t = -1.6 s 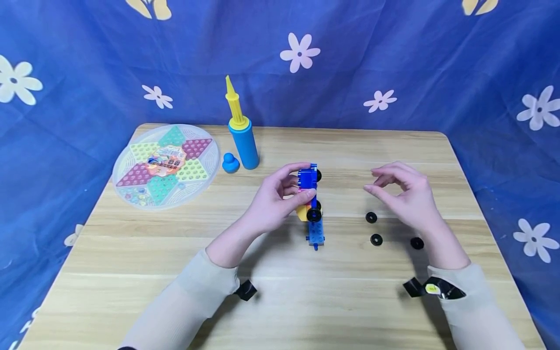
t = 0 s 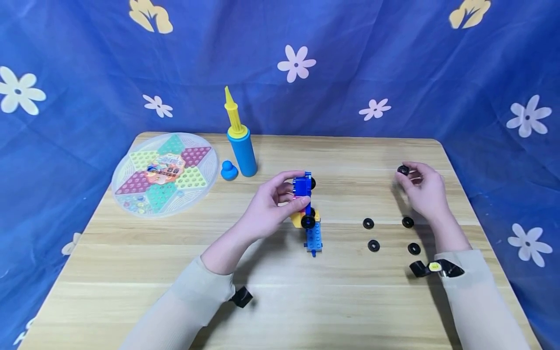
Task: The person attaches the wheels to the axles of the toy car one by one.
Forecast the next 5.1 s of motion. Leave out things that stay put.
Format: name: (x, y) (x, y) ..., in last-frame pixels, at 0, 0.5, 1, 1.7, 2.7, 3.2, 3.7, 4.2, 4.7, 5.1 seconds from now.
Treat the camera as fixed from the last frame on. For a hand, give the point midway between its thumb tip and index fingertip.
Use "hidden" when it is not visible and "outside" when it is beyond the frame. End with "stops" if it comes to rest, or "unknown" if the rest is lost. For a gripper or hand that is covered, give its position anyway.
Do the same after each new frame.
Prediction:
yellow, pink and dark blue block car: (303, 201) (306, 203) (310, 204) (313, 206) (316, 211) (316, 213) (313, 219) (313, 219) (311, 213) (310, 208)
black toy wheel: (308, 222) (310, 224) (315, 225) (318, 226) (325, 232) (324, 236) (321, 241) (320, 241) (310, 236) hidden
black toy wheel: (403, 170) (389, 171) (362, 178) (327, 193) (328, 198) (326, 200) (323, 206) stops
left hand: (292, 187) (295, 189) (300, 190) (305, 191) (309, 198) (308, 203) (306, 204) (304, 203) (303, 205) (307, 208)
right hand: (387, 168) (371, 170) (343, 178) (310, 194) (309, 199) (308, 203) (304, 212) (302, 214) (309, 203) (305, 203)

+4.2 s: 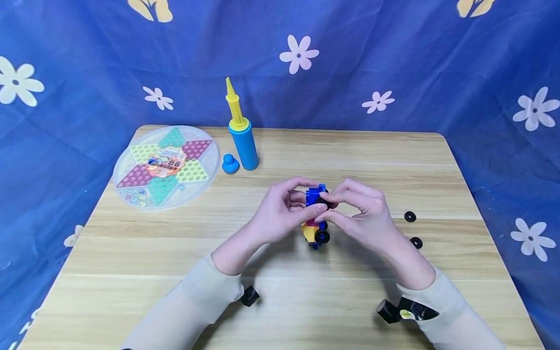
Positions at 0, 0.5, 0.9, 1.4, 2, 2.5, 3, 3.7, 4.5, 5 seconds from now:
yellow, pink and dark blue block car: (315, 214) (313, 208) (312, 203) (311, 203) (317, 194) (318, 194) (321, 179) (323, 159) (323, 163) (323, 164)
black toy wheel: (322, 236) (311, 231) hidden hidden hidden hidden hidden (311, 168) stops
black toy wheel: (325, 202) (324, 204) (326, 205) (329, 206) (332, 208) (330, 204) (332, 191) (333, 169) stops
left hand: (306, 198) (305, 200) (310, 204) (307, 203) (298, 193) (295, 194) (295, 178) (299, 158) (299, 159) (293, 157)
right hand: (305, 209) (311, 198) (307, 198) (306, 202) (323, 195) (323, 196) (323, 182) (322, 159) (322, 162) (326, 160)

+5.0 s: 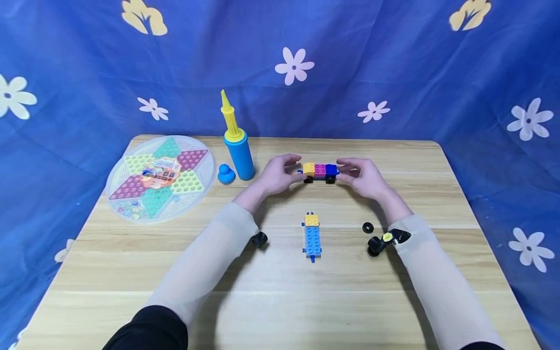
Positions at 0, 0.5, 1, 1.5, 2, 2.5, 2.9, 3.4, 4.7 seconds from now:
light blue and yellow block car: (312, 236) (312, 236) (312, 236) (312, 236) (312, 236) (311, 233) (314, 225) (314, 219) (314, 217)
black toy wheel: (367, 227) (367, 227) (367, 227) (367, 227) (367, 227) (369, 223) (367, 215) (356, 222) (333, 233)
left hand: (289, 165) (286, 178) (287, 212) (299, 231) (299, 235) (298, 233) (300, 224) (302, 218) (302, 216)
right hand: (323, 169) (334, 177) (349, 206) (352, 224) (349, 227) (351, 223) (349, 219) (338, 225) (318, 237)

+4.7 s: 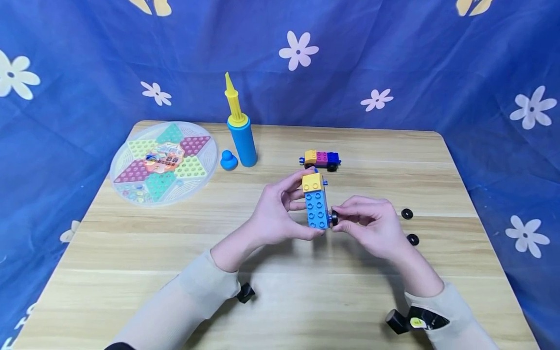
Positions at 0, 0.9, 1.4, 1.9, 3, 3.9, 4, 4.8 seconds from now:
black toy wheel: (334, 218) (331, 219) (335, 215) (335, 214) (333, 220) (328, 224) (327, 224) (323, 226)

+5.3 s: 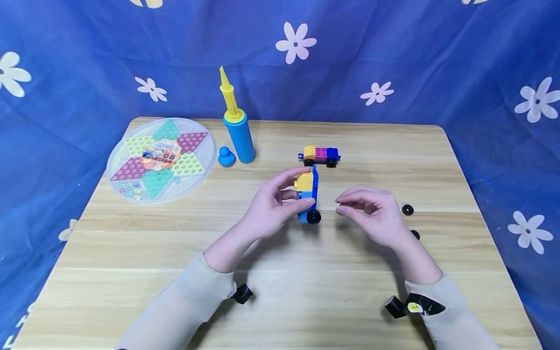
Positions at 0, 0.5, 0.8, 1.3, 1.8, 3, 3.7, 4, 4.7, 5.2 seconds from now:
light blue and yellow block car: (307, 196) (297, 190) (293, 186) (293, 185) (297, 187) (312, 199) (313, 201) (314, 202) (314, 208) (314, 211)
black toy wheel: (313, 217) (304, 210) (298, 205) (298, 206) (303, 208) (319, 222) (321, 223) (321, 225) (319, 228) (320, 233)
black toy wheel: (407, 209) (407, 209) (407, 209) (407, 210) (394, 189) (338, 189) (321, 191) (321, 192) (324, 198) (327, 203)
left hand: (298, 185) (287, 179) (282, 175) (282, 174) (285, 175) (304, 188) (306, 189) (306, 189) (307, 196) (310, 204)
right hand: (325, 208) (356, 190) (375, 191) (387, 208) (376, 192) (323, 191) (310, 193) (309, 194) (308, 199) (311, 207)

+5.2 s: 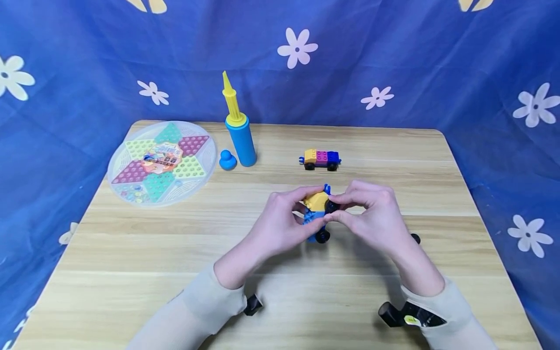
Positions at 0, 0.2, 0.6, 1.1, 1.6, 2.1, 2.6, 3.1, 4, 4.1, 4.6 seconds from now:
light blue and yellow block car: (316, 214) (316, 215) (313, 216) (315, 217) (314, 214) (313, 208) (309, 206) (311, 208) (315, 202) (316, 202) (317, 196)
black toy wheel: (331, 206) (331, 207) (326, 207) (326, 208) (325, 207) (323, 207) (319, 216) (323, 218) hidden hidden hidden
left hand: (312, 206) (312, 207) (309, 209) (307, 202) (305, 200) (303, 202) (302, 207) (305, 209) (297, 203) (296, 198) (291, 185)
right hand: (313, 209) (313, 211) (310, 212) (309, 210) (313, 209) (315, 207) (313, 210) (301, 208) (304, 211) (306, 211) (310, 213)

